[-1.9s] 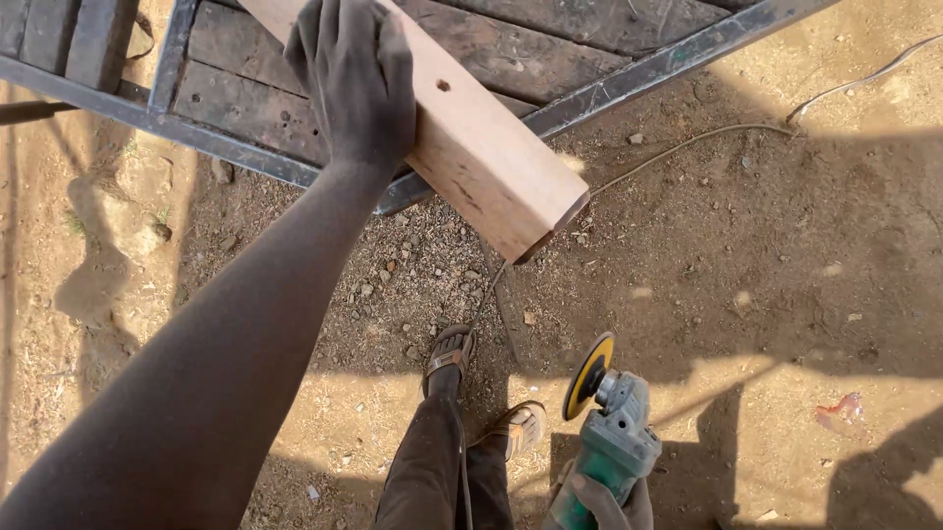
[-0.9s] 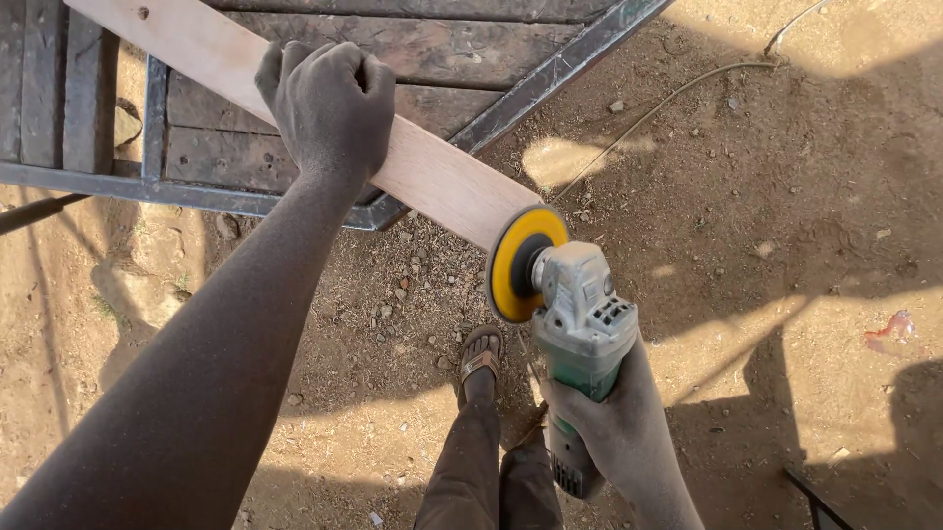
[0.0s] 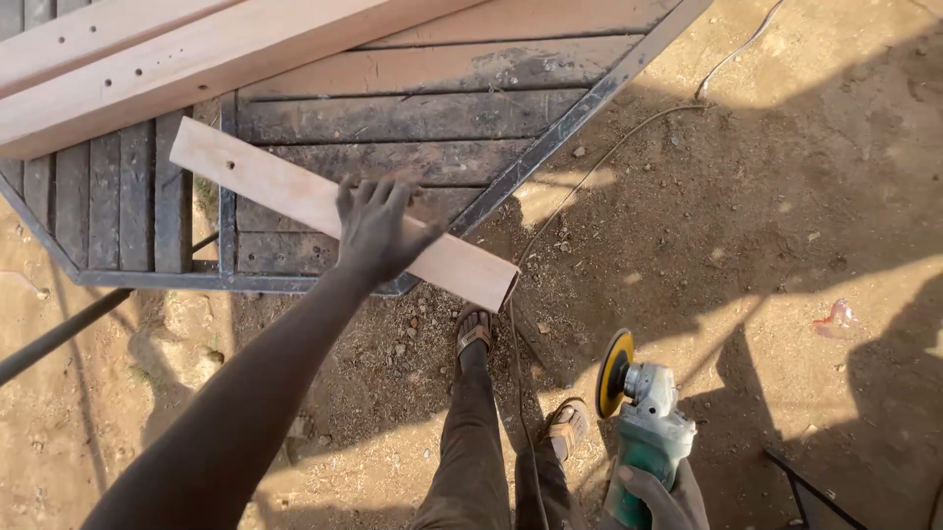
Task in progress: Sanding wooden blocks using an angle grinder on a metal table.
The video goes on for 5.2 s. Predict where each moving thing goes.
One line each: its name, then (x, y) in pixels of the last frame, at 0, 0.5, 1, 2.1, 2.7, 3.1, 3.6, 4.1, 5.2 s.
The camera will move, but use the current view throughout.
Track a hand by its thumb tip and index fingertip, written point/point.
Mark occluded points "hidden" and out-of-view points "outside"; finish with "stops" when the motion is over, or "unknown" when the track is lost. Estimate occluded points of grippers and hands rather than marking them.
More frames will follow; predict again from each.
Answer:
green angle grinder with yellow disc: (651, 434) (824, 463) (713, 290) (52, 4) (483, 28) outside outside outside (136, 18)
short pale sanded wooden block: (346, 213) (302, 88) (152, 40) (101, 59) outside (55, 27) outside outside (61, 34)
left hand: (447, 224)/(421, 195) (371, 171)/(335, 32) (177, 69)/outside (168, 93)/(34, 23) outside (128, 63)/outside (160, 63)/outside (16, 202)/outside (139, 118)/(33, 54)
right hand: (628, 459)/(651, 428) (667, 429)/(670, 397) (573, 381)/(699, 260) (34, 230)/(186, 93) (397, 186)/(466, 61) (213, 215)/outside (105, 149)/outside (321, 123)/outside (87, 229)/(269, 104)

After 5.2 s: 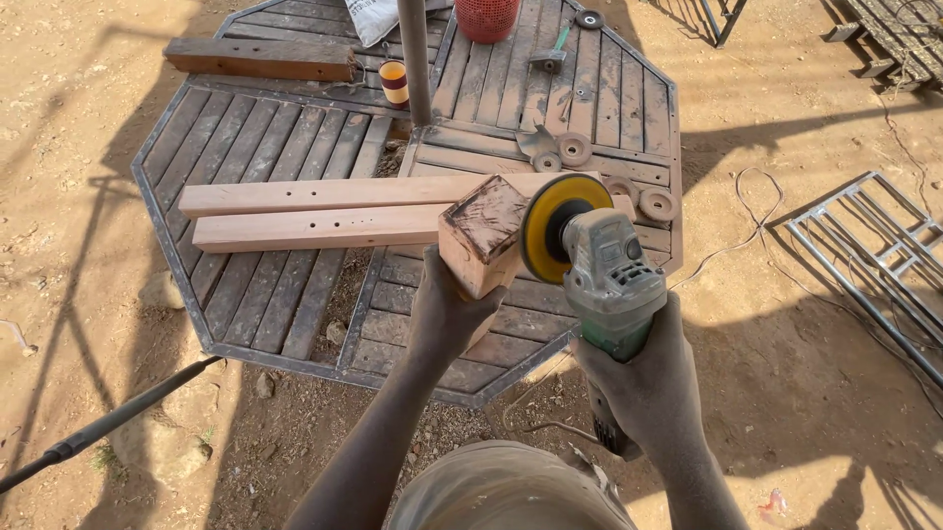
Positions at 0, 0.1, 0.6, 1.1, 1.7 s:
green angle grinder with yellow disc: (613, 302) (607, 306) (658, 301) (691, 310) (713, 310)
short pale sanded wooden block: (479, 258) (477, 257) (468, 286) (530, 264) (552, 263)
left hand: (500, 293)/(454, 258) (499, 293)/(453, 262) (457, 318)/(451, 244) (541, 302)/(502, 244) (562, 307)/(521, 255)
right hand: (579, 343)/(632, 324) (576, 349)/(627, 325) (621, 333)/(650, 299) (645, 342)/(683, 303) (670, 352)/(727, 328)

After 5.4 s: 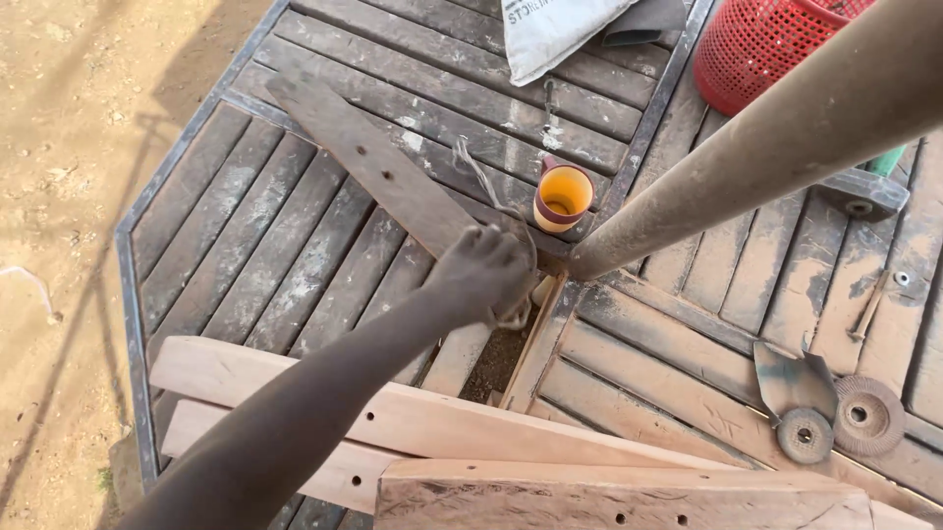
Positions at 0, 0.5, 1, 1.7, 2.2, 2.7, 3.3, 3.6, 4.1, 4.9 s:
short dark weathered wooden block: (395, 180) (368, 255) outside outside stops
left hand: (500, 303)/(529, 257) (408, 293)/(432, 240) outside outside outside outside outside outside outside outside

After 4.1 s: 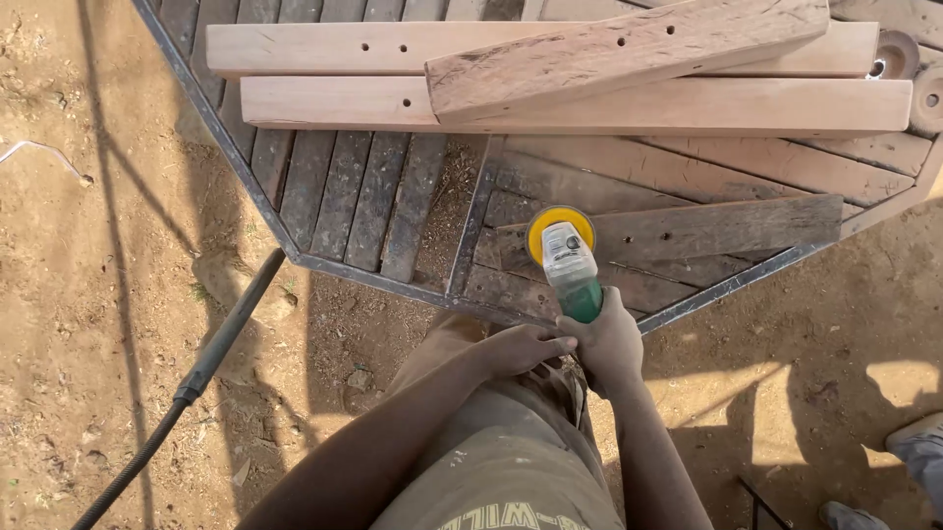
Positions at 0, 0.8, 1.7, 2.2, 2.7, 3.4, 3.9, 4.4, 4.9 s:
green angle grinder with yellow disc: (575, 280) (542, 282) (612, 300) (535, 307) (579, 283) (711, 271) (717, 286) (542, 303) (714, 295)
left hand: (580, 337)/(562, 353) (435, 287)/(434, 291) (567, 365)/(571, 337) (553, 402)/(594, 376) (582, 371)/(610, 352) (710, 370)/(750, 349) (719, 379)/(768, 353) (576, 409)/(608, 363) (707, 383)/(747, 362)
right hand: (559, 322)/(599, 302) (529, 319)/(568, 299) (580, 334)/(614, 326) (615, 364)/(630, 354) (613, 360)/(626, 350) (716, 370)/(729, 360) (746, 401)/(760, 392) (635, 366)/(646, 357) (705, 388)/(718, 379)

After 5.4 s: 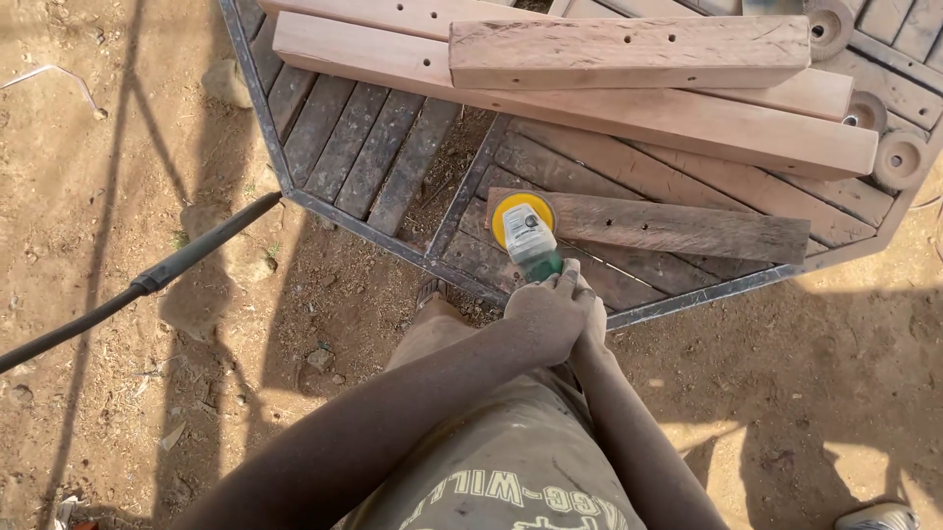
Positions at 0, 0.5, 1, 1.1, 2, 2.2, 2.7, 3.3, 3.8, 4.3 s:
green angle grinder with yellow disc: (535, 253) (752, 280) (667, 240) (632, 231) (770, 256) (782, 258) (617, 240) (833, 265) (748, 268) (792, 279)
left hand: (567, 330)/(583, 301) (716, 379)/(763, 336) (673, 341)/(687, 294) (648, 337)/(656, 284) (715, 344)/(722, 298) (642, 312)/(635, 276) (518, 266)/(515, 228) stops
right hand: (634, 323)/(646, 317) (711, 303)/(724, 302) (662, 268)/(681, 261) (628, 263)/(650, 252) (737, 266)/(780, 273) (744, 275)/(790, 275) (604, 274)/(646, 256) (788, 272)/(839, 293) (730, 297)/(775, 290) (757, 303)/(803, 308)

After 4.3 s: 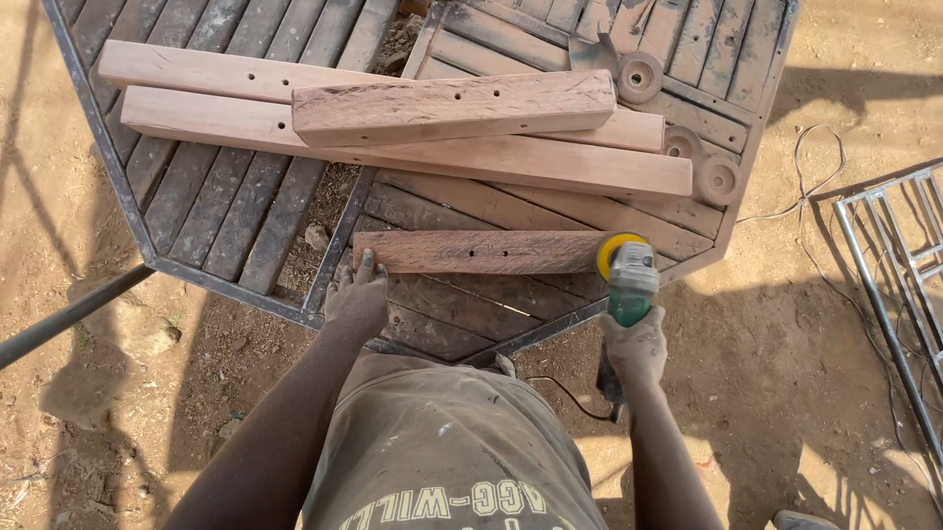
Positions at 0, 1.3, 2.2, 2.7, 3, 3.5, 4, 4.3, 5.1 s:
green angle grinder with yellow disc: (631, 291) (684, 322) (627, 298) (647, 284) (646, 288) (512, 286) (648, 277) (506, 287) (588, 285)
right hand: (605, 317)/(645, 316) (650, 335)/(691, 339) (605, 313)/(640, 319) (612, 293)/(640, 306) (620, 304)/(655, 311) (509, 320)/(541, 290) (614, 294)/(662, 299) (498, 319)/(536, 288) (567, 309)/(604, 300)

